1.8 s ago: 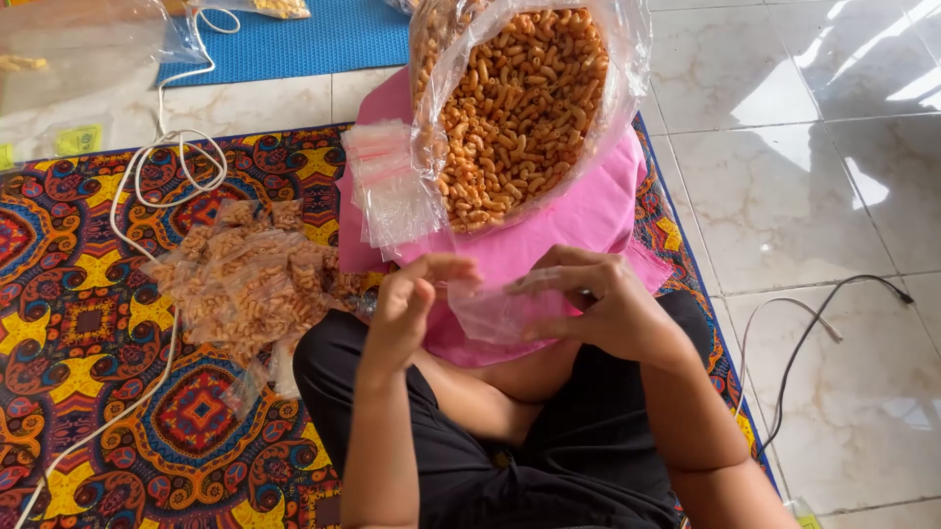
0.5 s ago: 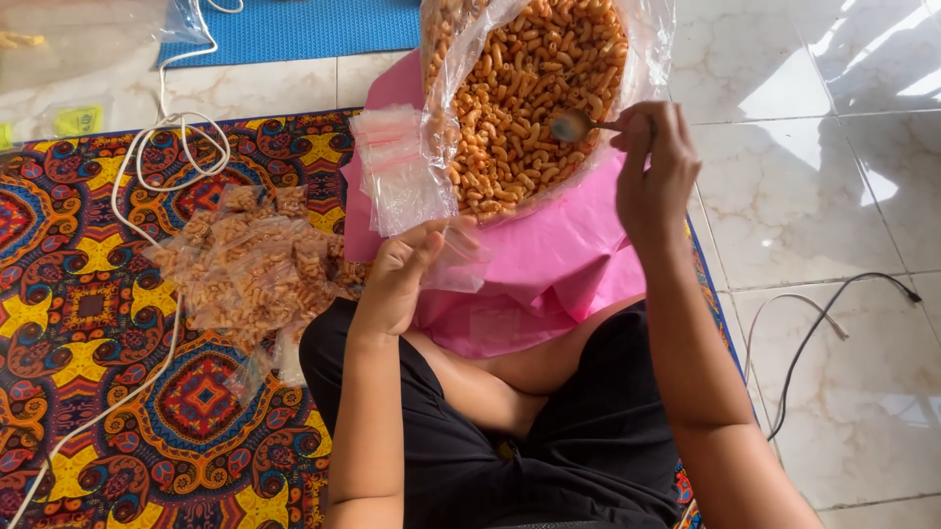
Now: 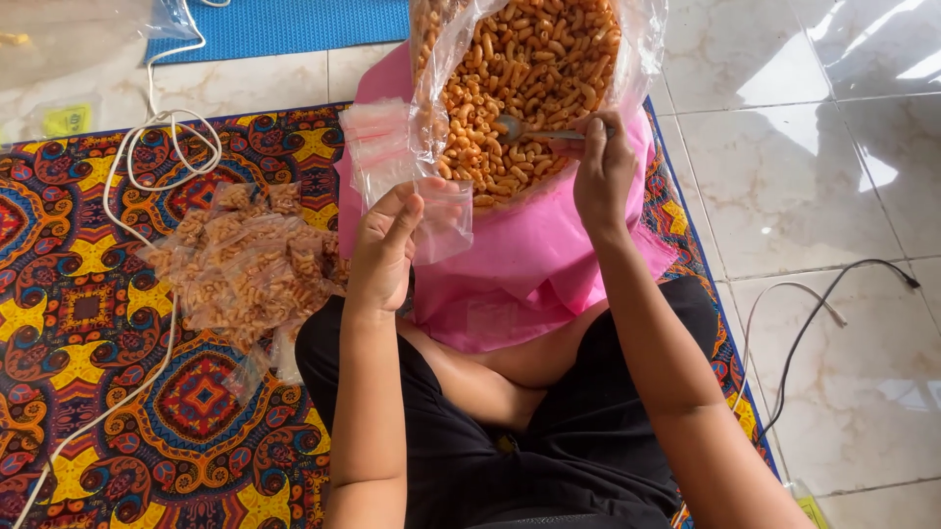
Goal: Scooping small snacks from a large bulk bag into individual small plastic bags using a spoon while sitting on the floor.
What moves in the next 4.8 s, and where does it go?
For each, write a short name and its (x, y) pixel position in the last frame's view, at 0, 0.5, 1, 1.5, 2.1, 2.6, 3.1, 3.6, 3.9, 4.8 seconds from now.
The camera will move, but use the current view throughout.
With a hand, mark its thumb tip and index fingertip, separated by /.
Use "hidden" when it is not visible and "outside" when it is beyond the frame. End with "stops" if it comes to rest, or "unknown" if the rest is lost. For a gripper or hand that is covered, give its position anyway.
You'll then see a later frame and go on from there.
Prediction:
metal spoon: (547, 134) (595, 89) (577, 68) (578, 59) (538, 121) (590, 82) (569, 72) (550, 114) (617, 92) (549, 131)
small clear zip bag: (443, 220) (470, 171) (486, 165) (478, 170) (421, 153) (468, 158) (492, 169) (490, 180) (457, 154) (435, 149)
left hand: (421, 194)/(443, 176) (456, 146)/(467, 129) (465, 127)/(482, 122) (457, 134)/(483, 123) (386, 134)/(403, 103) (445, 134)/(462, 114) (469, 137)/(486, 131) (471, 153)/(482, 140) (427, 128)/(450, 108) (401, 117)/(428, 99)
right hand: (603, 123)/(579, 127) (682, 63)/(658, 70) (650, 25)/(629, 20) (671, 17)/(645, 13) (580, 96)/(570, 101) (676, 58)/(656, 60) (659, 23)/(634, 18) (610, 51)/(595, 68) (723, 16)/(686, 38) (628, 113)/(601, 119)

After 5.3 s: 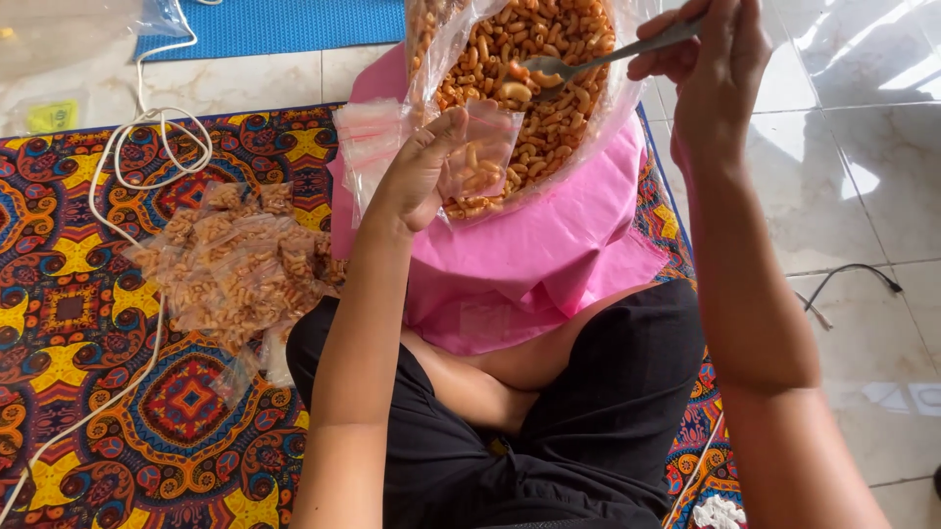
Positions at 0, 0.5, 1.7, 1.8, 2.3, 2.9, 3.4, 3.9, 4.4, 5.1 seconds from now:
metal spoon: (606, 57) (556, 53) (537, 125) (542, 111) (533, 114) (595, 55) (565, 70) (557, 85) (550, 96) (530, 145)
small clear zip bag: (479, 153) (495, 156) (433, 143) (435, 138) (416, 150) (490, 146) (490, 149) (503, 154) (505, 157) (419, 131)
left hand: (460, 122)/(477, 118) (473, 119)/(509, 123) (392, 114)/(423, 91) (395, 109)/(428, 87) (371, 117)/(401, 98) (463, 114)/(495, 101) (471, 119)/(494, 115) (481, 117)/(508, 98) (485, 121)/(516, 105) (381, 102)/(417, 77)
right hand: (729, 1)/(690, 19) outside/(603, 4) (591, 105)/(577, 113) (608, 94)/(591, 102) (588, 104)/(563, 105) (712, 34)/(678, 43) outside/(624, 18) (625, 4)/(597, 11) (624, 10)/(594, 29) (600, 88)/(584, 108)

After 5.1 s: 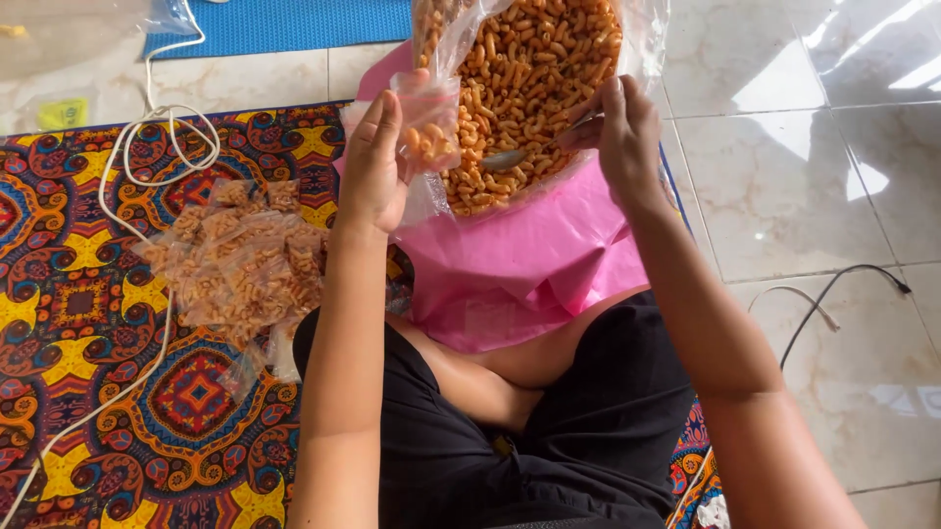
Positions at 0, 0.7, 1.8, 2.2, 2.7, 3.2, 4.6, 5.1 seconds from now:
metal spoon: (538, 143) (566, 104) (567, 54) (555, 75) (586, 110) (550, 123) (568, 76) (610, 52)
small clear zip bag: (426, 128) (450, 139) (492, 151) (494, 159) (446, 141) (442, 141) (504, 162) (459, 137)
left hand: (389, 99)/(424, 74) (419, 110)/(450, 101) (471, 118)/(495, 118) (470, 119)/(497, 117) (419, 108)/(450, 93) (411, 106)/(446, 90) (474, 129)/(497, 126) (430, 114)/(453, 91)
right hand: (609, 84)/(592, 105) (647, 72)/(619, 84) outside outside/(601, 11) (631, 55)/(610, 75) (604, 93)/(590, 104) (657, 5)/(623, 14) (708, 9)/(667, 21)

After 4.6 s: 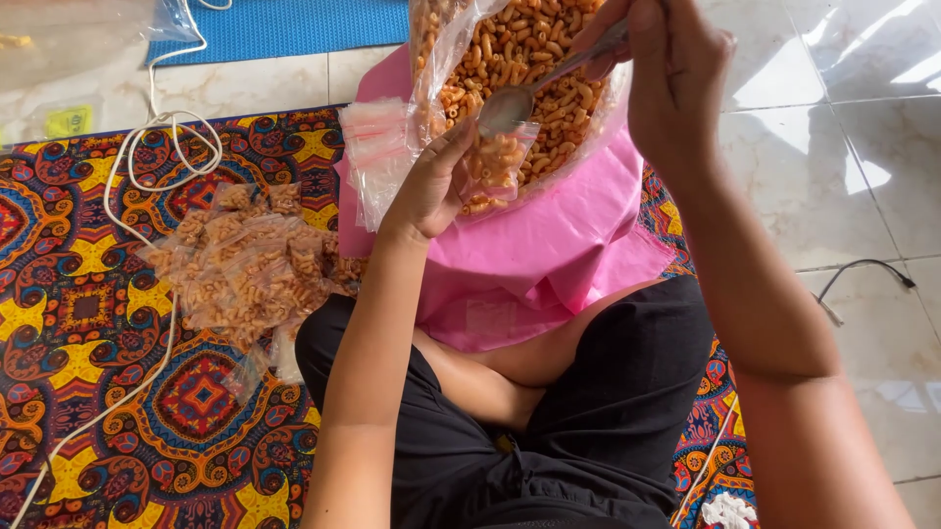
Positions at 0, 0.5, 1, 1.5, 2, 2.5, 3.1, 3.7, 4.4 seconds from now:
metal spoon: (559, 73) (601, 50) (547, 89) (575, 70) (553, 88) (546, 93) (548, 107) (547, 107) (546, 125)
small clear zip bag: (498, 160) (453, 136) (433, 137) (462, 145) (469, 157) (475, 158) (482, 163) stops
left hand: (468, 128)/(491, 125) (424, 113)/(446, 90) (398, 112)/(428, 86) (431, 122)/(449, 121) (440, 128)/(472, 118) (454, 138)/(475, 129) (472, 151)/(481, 148) (472, 154)/(478, 135) (475, 152)/(475, 150)
right hand: (645, 2)/(612, 12) (696, 7)/(657, 18) (592, 75)/(579, 79) (679, 50)/(652, 57) (652, 70)/(623, 74) (637, 80)/(610, 83) (636, 92)/(612, 99) (652, 93)/(628, 99) (635, 161)/(596, 147)

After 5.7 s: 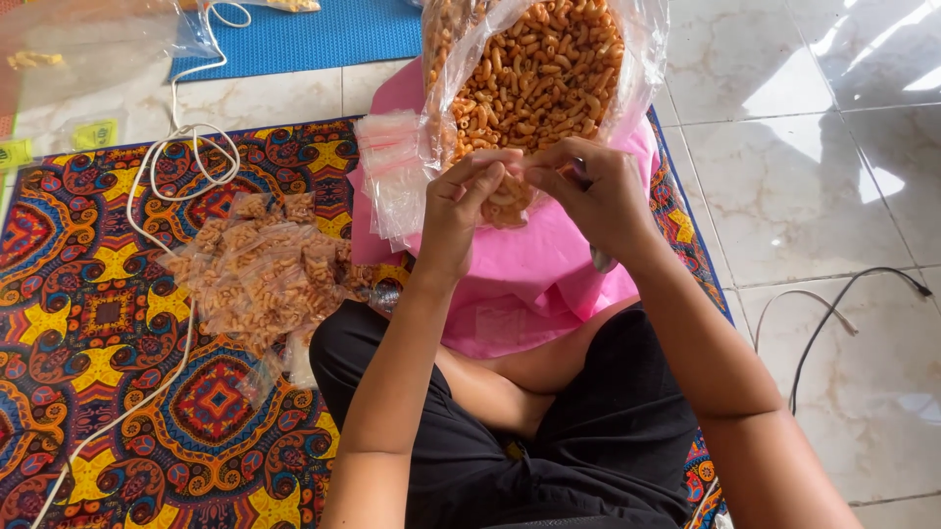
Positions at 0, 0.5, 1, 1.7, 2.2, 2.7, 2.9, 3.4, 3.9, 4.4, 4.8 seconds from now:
metal spoon: (594, 223) (598, 229) (601, 249) (640, 294) (654, 320) (645, 327) (641, 331) (600, 285) (604, 254) (603, 281) (603, 303)
small clear zip bag: (504, 193) (505, 191) (499, 227) (281, 296) hidden hidden hidden hidden hidden hidden hidden
small clear zip bag: hidden hidden hidden hidden hidden (397, 192) (400, 192) (493, 265) (506, 231) (507, 257) (481, 294)
left hand: (503, 168)/(515, 157) (525, 185)/(520, 173) (494, 214)/(495, 205) (247, 286)/(243, 282) (355, 198)/(346, 202) (373, 188)/(367, 193) (362, 189)/(361, 177) (461, 233)/(476, 244) (465, 264)/(444, 237) (509, 301)/(504, 305) (492, 320)/(491, 327)
right hand: (532, 176)/(538, 168) (537, 184)/(541, 178) (539, 215)/(541, 213) (614, 245)/(589, 256) (662, 277)/(630, 277) (645, 277)/(618, 287) (642, 277)/(615, 286) (554, 259)/(548, 238) (559, 230)/(555, 225) (509, 305)/(517, 309) (510, 314)/(514, 307)

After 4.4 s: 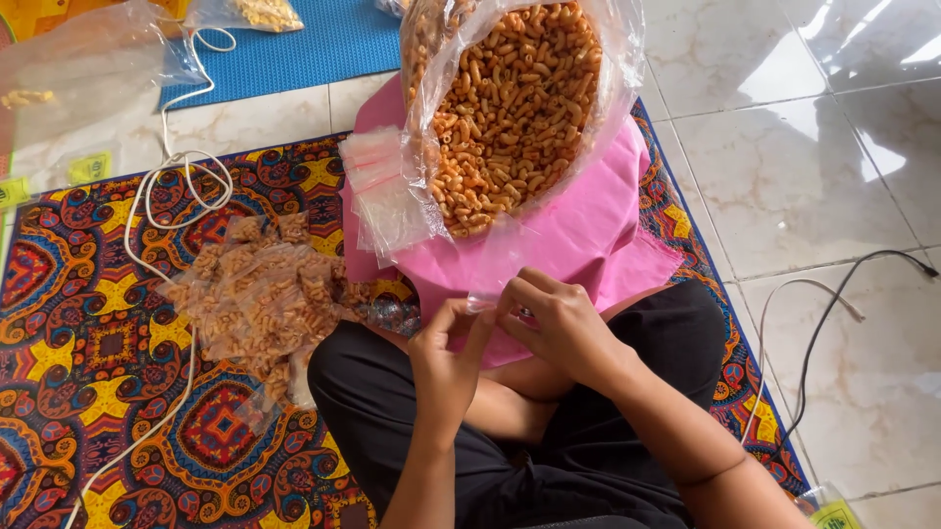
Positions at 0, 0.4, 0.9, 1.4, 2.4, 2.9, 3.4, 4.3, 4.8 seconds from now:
metal spoon: (593, 287) (594, 308) (595, 333) (550, 365) (551, 334) (582, 231) (612, 131) (517, 121) (530, 118)
small clear zip bag: (496, 267) (472, 306) (475, 315) (475, 361) (470, 346) (487, 354) (472, 329) (479, 338) (480, 338)
left hand: (500, 311)/(496, 315) (484, 331)/(484, 338) (486, 345)/(482, 362) (434, 344)/(438, 356) (421, 314)/(426, 300) (489, 335)/(506, 320) (456, 336)/(467, 297) (464, 331)/(478, 304) (465, 331)/(480, 307)
right hand: (500, 315)/(509, 318) (502, 324)/(505, 316) (501, 371)/(496, 346) (518, 365)/(483, 356) (493, 358)/(505, 342) (507, 349)/(516, 343) (611, 56)/(588, 58) (517, 156)/(509, 151) (532, 140)/(523, 146)

